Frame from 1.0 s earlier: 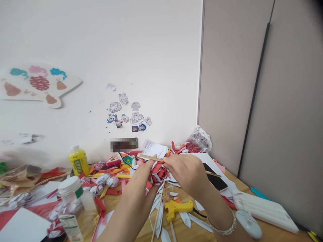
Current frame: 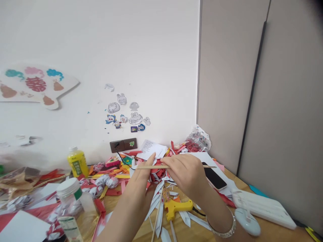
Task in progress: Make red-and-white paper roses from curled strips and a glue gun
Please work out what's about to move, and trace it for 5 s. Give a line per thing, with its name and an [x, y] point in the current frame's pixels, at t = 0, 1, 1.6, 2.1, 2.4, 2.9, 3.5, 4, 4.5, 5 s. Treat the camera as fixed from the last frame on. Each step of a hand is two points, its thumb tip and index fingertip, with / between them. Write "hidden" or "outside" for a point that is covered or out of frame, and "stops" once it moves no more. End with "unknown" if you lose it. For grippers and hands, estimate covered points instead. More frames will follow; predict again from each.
red-and-white paper rose: [157, 173] [153, 178] [154, 172] [157, 169] [156, 168] [155, 168] [154, 167] [151, 168] [153, 170] [154, 172]
long wooden stick: [176, 167] [172, 166] [178, 166] [185, 167] [182, 165] [179, 166] [178, 169] [174, 177] stops
left hand: [150, 178]/[155, 154] [156, 182]/[157, 159] [155, 178]/[154, 160] [157, 174]/[154, 160] [155, 175]/[154, 157] [154, 174]/[153, 157] [155, 174]/[154, 156] [150, 173]/[152, 155] [154, 176]/[154, 157] [153, 179]/[156, 158]
right hand: [167, 161]/[162, 164] [163, 168]/[159, 170] [165, 162]/[162, 167] [167, 159]/[164, 162] [168, 160]/[166, 161] [168, 161]/[165, 164] [168, 163]/[160, 162] [162, 173]/[154, 165] [164, 172]/[156, 167] [164, 173]/[155, 169]

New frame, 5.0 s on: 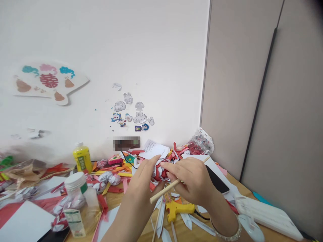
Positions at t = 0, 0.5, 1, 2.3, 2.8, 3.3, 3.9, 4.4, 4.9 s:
red-and-white paper rose: [160, 171] [160, 171] [154, 171] [157, 174] [158, 174] [151, 170] [150, 169] [155, 175] [155, 175]
long wooden stick: [181, 179] [178, 188] [175, 190] [176, 185] [180, 182] [177, 194] [180, 192] [183, 182] [183, 180]
left hand: [158, 177]/[162, 157] [156, 179]/[158, 158] [152, 177]/[152, 158] [158, 179]/[156, 159] [160, 179]/[158, 159] [155, 175]/[150, 156] [158, 173]/[152, 158] [163, 179]/[159, 163] [164, 180]/[159, 164]
right hand: [170, 172]/[161, 168] [167, 183]/[156, 175] [166, 185]/[152, 178] [166, 183]/[155, 175] [169, 180]/[159, 172] [167, 186]/[153, 175] [170, 183]/[156, 171] [166, 177]/[166, 180] [165, 179]/[167, 183]

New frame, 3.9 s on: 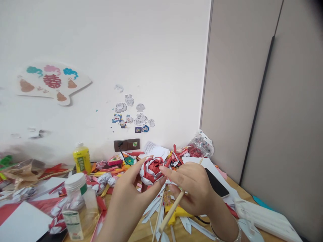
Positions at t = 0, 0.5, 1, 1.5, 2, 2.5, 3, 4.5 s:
red-and-white paper rose: [151, 171] [156, 177] [156, 176] [154, 173] [153, 170] [156, 171] stops
long wooden stick: [182, 194] [184, 184] [184, 182] [185, 196] [184, 191] [187, 191] [191, 194] [173, 160]
left hand: [160, 174]/[154, 160] [164, 181]/[160, 165] [165, 182]/[160, 166] [159, 178]/[154, 161] [160, 175]/[151, 158] [160, 177]/[154, 159] [162, 178]/[157, 158] [167, 175]/[158, 161]
right hand: [172, 185]/[158, 172] [168, 179]/[167, 182] [166, 180]/[168, 185] [171, 185]/[163, 181] [175, 180]/[164, 169] [177, 180]/[164, 168] [178, 181]/[163, 170] [166, 159]/[159, 158]

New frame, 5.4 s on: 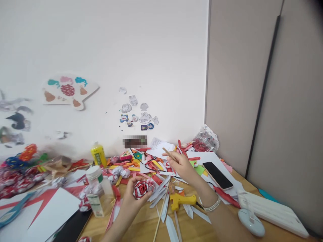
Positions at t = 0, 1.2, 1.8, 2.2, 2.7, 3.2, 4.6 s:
red-and-white paper rose: [141, 189] [134, 195] [145, 190] [143, 191] [143, 190] [146, 191] [135, 192]
long wooden stick: [173, 157] [181, 175] [169, 193] [168, 194] [169, 198] [172, 200] [185, 204]
left hand: [149, 188]/[142, 179] [134, 200]/[132, 187] [140, 191]/[148, 185] [137, 190]/[144, 187] [140, 193]/[145, 185] [144, 195]/[143, 187] [127, 193]/[134, 185]
right hand: [167, 158]/[162, 155] [183, 173]/[177, 168] [166, 195]/[157, 184] [165, 197]/[157, 186] [165, 198]/[158, 189] [169, 199]/[160, 193] [190, 208]/[184, 205]

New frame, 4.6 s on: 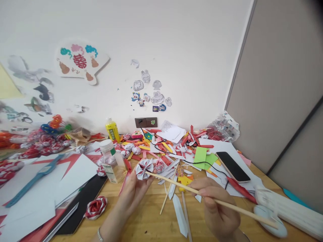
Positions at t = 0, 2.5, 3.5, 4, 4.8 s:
red-and-white paper rose: [144, 169] [137, 169] [142, 176] stops
long wooden stick: [202, 194] [183, 196] [177, 199] stops
left hand: [136, 169]/[144, 162] [129, 172]/[138, 162] [131, 178]/[141, 165] [133, 178]/[143, 170] [134, 184]/[143, 167]
right hand: [207, 198]/[200, 194] [196, 205]/[187, 205] unknown

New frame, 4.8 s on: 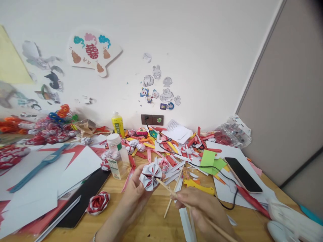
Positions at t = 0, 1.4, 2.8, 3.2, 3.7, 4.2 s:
red-and-white paper rose: [150, 176] [158, 186] [175, 162] [161, 160] [154, 164] [168, 172]
long wooden stick: [191, 208] [191, 215] [215, 221] [204, 192] [197, 161] [216, 180]
left hand: [143, 184]/[152, 166] [154, 201]/[157, 175] [187, 180]/[184, 161] [176, 171]/[164, 150] [158, 157]/[160, 158] unknown
right hand: [190, 211]/[177, 199] [191, 220]/[175, 208] [188, 190]/[181, 182] [188, 180]/[179, 178] [186, 154]/[185, 154] [172, 174]/[165, 172]

